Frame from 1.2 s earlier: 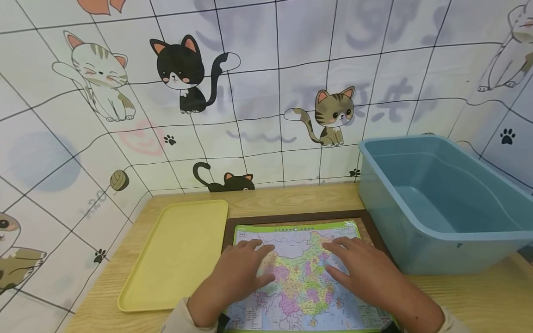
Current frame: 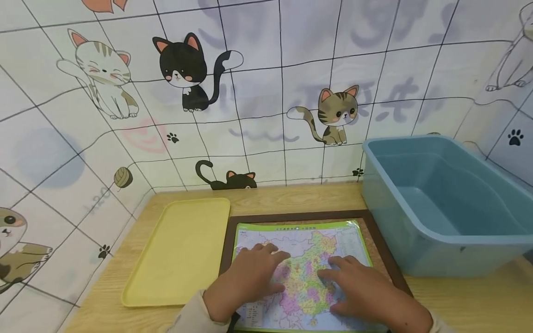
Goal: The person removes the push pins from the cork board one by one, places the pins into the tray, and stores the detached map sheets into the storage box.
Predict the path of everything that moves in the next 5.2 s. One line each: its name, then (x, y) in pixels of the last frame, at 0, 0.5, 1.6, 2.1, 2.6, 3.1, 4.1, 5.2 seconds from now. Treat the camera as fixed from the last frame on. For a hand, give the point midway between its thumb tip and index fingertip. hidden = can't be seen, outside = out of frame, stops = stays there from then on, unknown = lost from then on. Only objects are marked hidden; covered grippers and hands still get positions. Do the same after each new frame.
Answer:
left hand: (291, 274) (294, 256) (300, 231) stops

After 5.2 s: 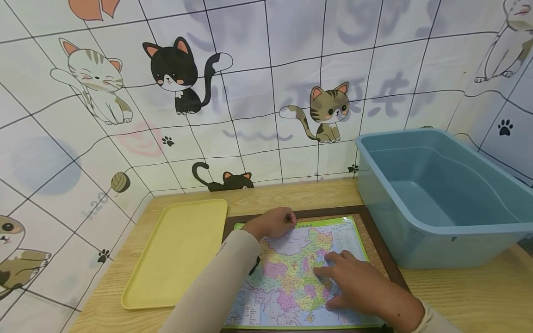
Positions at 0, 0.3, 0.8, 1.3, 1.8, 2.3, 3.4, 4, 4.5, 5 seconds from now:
left hand: (298, 226) (298, 226) (297, 227) (297, 228) (295, 226) (275, 222) (225, 230) (216, 240) stops

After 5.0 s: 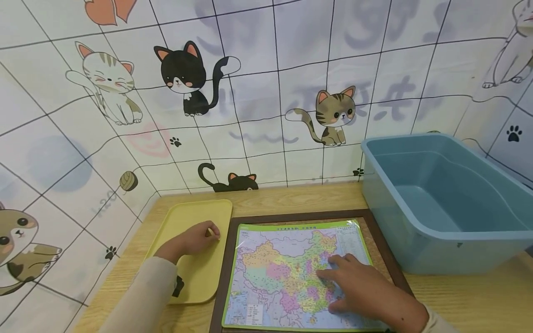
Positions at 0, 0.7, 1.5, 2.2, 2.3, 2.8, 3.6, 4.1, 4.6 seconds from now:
left hand: (220, 236) (236, 218) (242, 236) (244, 229) (246, 229) stops
right hand: (326, 295) (326, 295) (326, 294) (325, 293) (326, 293) (326, 293) (325, 293) (331, 259) (415, 239)

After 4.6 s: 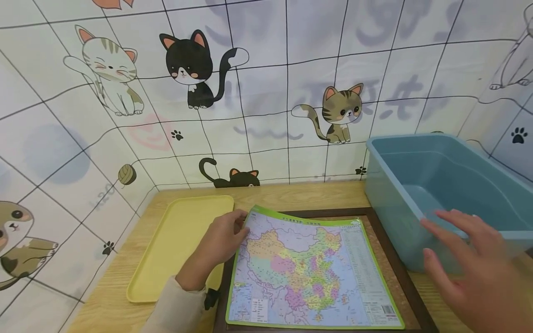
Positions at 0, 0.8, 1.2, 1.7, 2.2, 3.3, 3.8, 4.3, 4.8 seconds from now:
green-bordered map sheet: (306, 265) (306, 263) (304, 257) (299, 231) (301, 205) (350, 169) (374, 172) (399, 177) (412, 186)
left hand: (254, 224) (252, 215) (247, 208) (239, 190) (229, 171) (278, 139) (309, 132) (351, 130) (373, 139)
right hand: (430, 238) (454, 240) (456, 239) (459, 240) stops

